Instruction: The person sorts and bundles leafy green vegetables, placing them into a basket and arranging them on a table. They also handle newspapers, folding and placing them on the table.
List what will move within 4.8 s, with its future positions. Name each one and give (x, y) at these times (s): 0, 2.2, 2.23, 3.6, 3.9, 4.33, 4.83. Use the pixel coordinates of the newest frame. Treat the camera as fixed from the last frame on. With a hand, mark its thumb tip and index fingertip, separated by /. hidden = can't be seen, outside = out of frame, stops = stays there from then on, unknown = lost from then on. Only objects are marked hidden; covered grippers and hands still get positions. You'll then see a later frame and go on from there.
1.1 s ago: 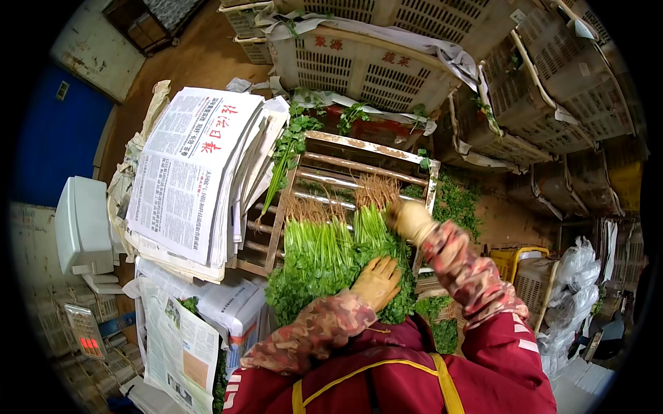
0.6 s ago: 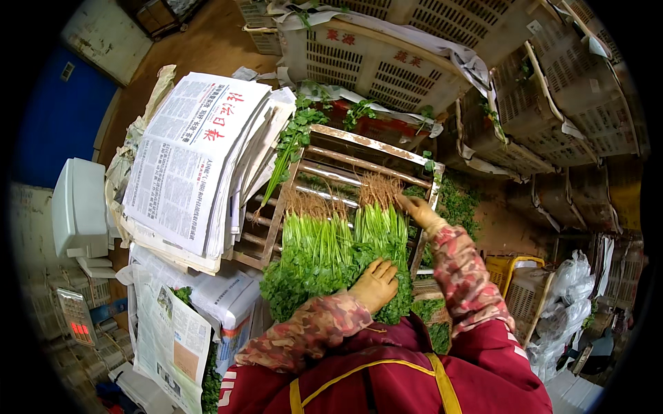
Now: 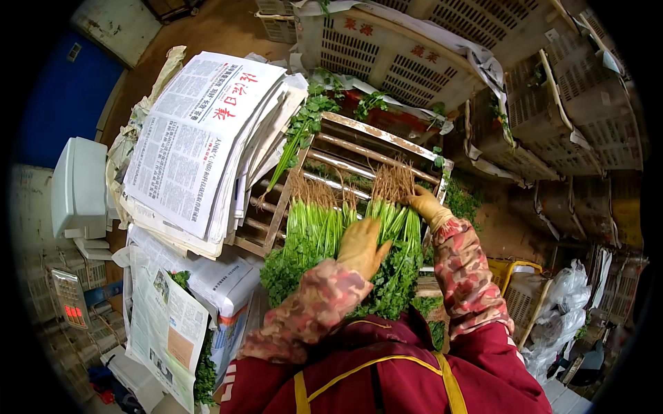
small bunch of cilantro: (408, 240) (414, 255) (415, 255) (457, 199) (123, 322) (153, 320) (148, 324)
left hand: (388, 242)/(378, 220) (397, 247)/(402, 226) (398, 248)/(403, 228) (429, 274)/(432, 255) (138, 314)/(140, 280) (156, 318)/(159, 309) (144, 327)/(137, 326)
right hand: (398, 198)/(401, 188) (408, 204)/(403, 201) (409, 207)/(405, 202) (500, 165)/(498, 143) (144, 327)/(136, 308) (183, 345)/(175, 325) (204, 344)/(195, 330)

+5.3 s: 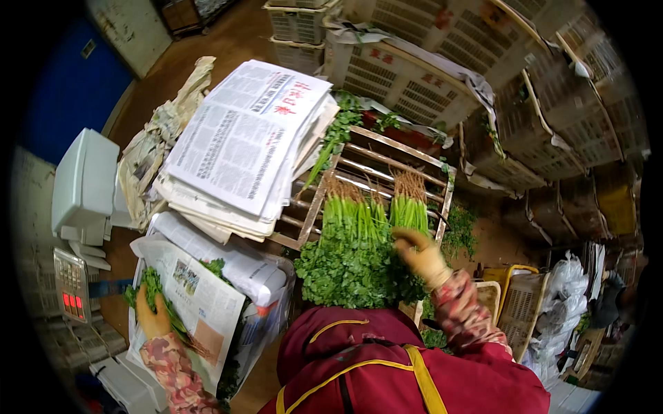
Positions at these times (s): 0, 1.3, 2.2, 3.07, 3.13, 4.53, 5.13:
large bunch of cilantro: (408, 223) (408, 223) (416, 239) (406, 245) (401, 245) (400, 261) (507, 215)
left hand: (160, 297)/(148, 286) (399, 213)/(390, 213) (399, 219)/(394, 217) (386, 220)/(374, 204) (385, 221)/(374, 205) (372, 221)/(377, 216) (369, 216)/(369, 216)
right hand: (393, 249)/(392, 237) (487, 211)/(490, 208) (413, 202)/(406, 196) (397, 202)/(396, 203) (392, 201)/(390, 203) (386, 232)/(383, 216) (555, 177)/(545, 174)

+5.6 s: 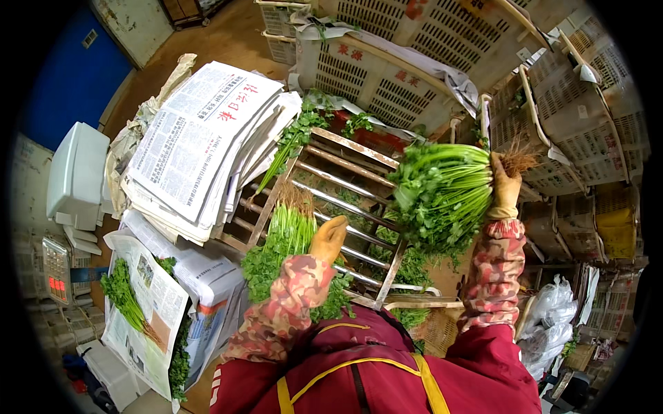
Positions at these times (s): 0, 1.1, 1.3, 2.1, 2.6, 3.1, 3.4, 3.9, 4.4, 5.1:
large bunch of cilantro: (448, 191) (170, 167) (76, 280) (131, 329) (136, 324) (124, 316) stops
leafy bunch of cilantro: (285, 243) (285, 243) (285, 243) (285, 243) (285, 243) (285, 243) (285, 243) (304, 257) (313, 254) (308, 259)
left hand: (342, 227)/(341, 215) (261, 263)/(276, 236) (102, 314)/(95, 289) (135, 345)/(139, 341) (127, 312)/(109, 308) (108, 316)/(97, 311) (151, 315)/(142, 296) (295, 226)/(283, 220) (321, 240)/(285, 217) (318, 245)/(281, 217)
right hand: (492, 156)/(494, 156) (188, 78)/(186, 50) (68, 264)/(71, 249) (154, 347)/(149, 335) (169, 349)/(167, 348) (174, 354)/(163, 349) (303, 255)/(309, 243) (305, 206)/(308, 211) (325, 200)/(335, 201) (319, 213)/(318, 210)

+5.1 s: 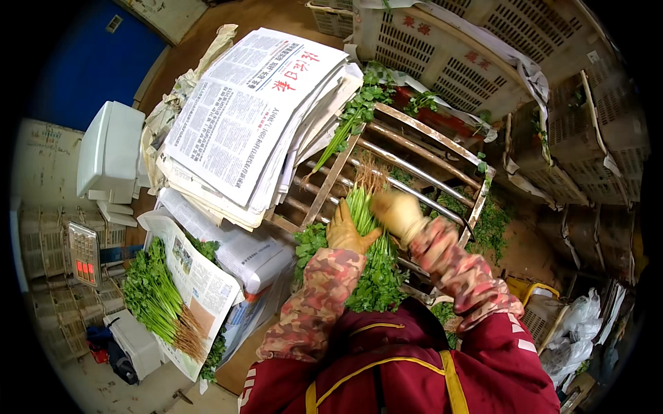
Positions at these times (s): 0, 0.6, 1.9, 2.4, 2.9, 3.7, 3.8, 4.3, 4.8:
leafy bunch of cilantro: (365, 246) (369, 240) (363, 244) (357, 242) (370, 235) (386, 243) stops
left hand: (377, 232)/(339, 199) (379, 229)/(341, 198) (393, 249)/(365, 214) (413, 260)/(398, 219) (409, 263)/(376, 223) (384, 203)/(384, 201) (385, 199)/(387, 202) (361, 156)/(351, 139) (396, 237)/(393, 238)
right hand: (382, 199)/(381, 195) (431, 159)/(430, 161) (363, 194)/(361, 195) (410, 195)/(403, 192) (404, 209)/(401, 202) (406, 208)/(405, 203) (405, 209)/(405, 203) (410, 206)/(409, 200) (407, 204)/(407, 199)

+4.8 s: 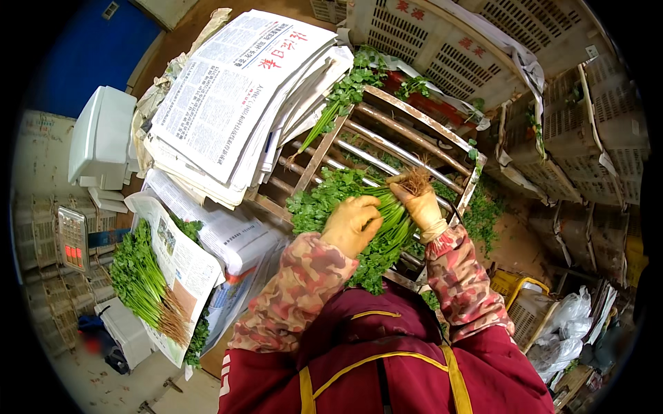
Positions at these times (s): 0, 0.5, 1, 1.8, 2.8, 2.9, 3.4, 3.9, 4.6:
leafy bunch of cilantro: (363, 223) (365, 225) (370, 223) (357, 211) (85, 198) (87, 212) (155, 239) (154, 241) (133, 259)
left hand: (379, 219)/(376, 220) (351, 150)/(349, 139) (359, 164)/(353, 150) (408, 237)/(379, 189) (184, 218)/(207, 196) (170, 224)/(188, 205) (162, 243)/(170, 243) (166, 247)/(164, 249) (149, 226)/(141, 207)
right hand: (393, 186)/(392, 181) (393, 187)/(392, 181) (396, 185)/(390, 184) (409, 181)/(403, 173) (113, 133)/(123, 107) (118, 165)/(126, 142) (196, 254)/(198, 242) (152, 226)/(154, 198) (179, 247)/(173, 237)

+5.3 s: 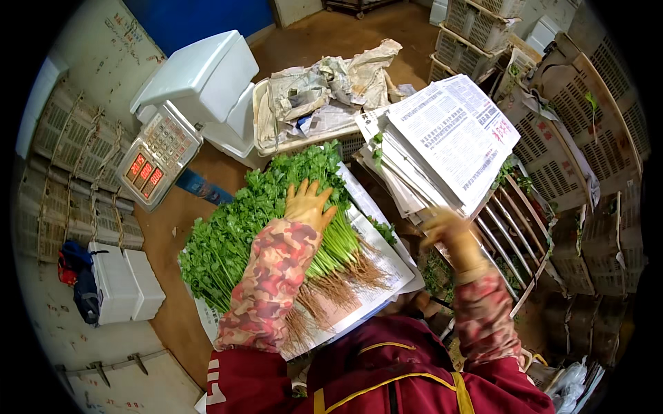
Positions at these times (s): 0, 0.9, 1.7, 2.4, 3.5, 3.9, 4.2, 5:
leafy bunch of cilantro: (316, 217) (305, 220) (305, 220) (315, 216) (375, 248) (375, 248) hidden hidden
left hand: (332, 208)/(329, 188) (333, 286)/(332, 277) (340, 307)/(338, 305) (344, 192)/(334, 178) (373, 205)/(381, 183) (498, 315)/(515, 307) (502, 319)/(514, 306) (505, 323)/(513, 306)
right hand: (437, 225)/(433, 214) (340, 267)/(340, 260) (328, 291)/(328, 285) (354, 267)/(363, 265) (430, 332)/(431, 320) (445, 392)/(445, 389) (419, 406)/(418, 406) (456, 333)/(463, 335)

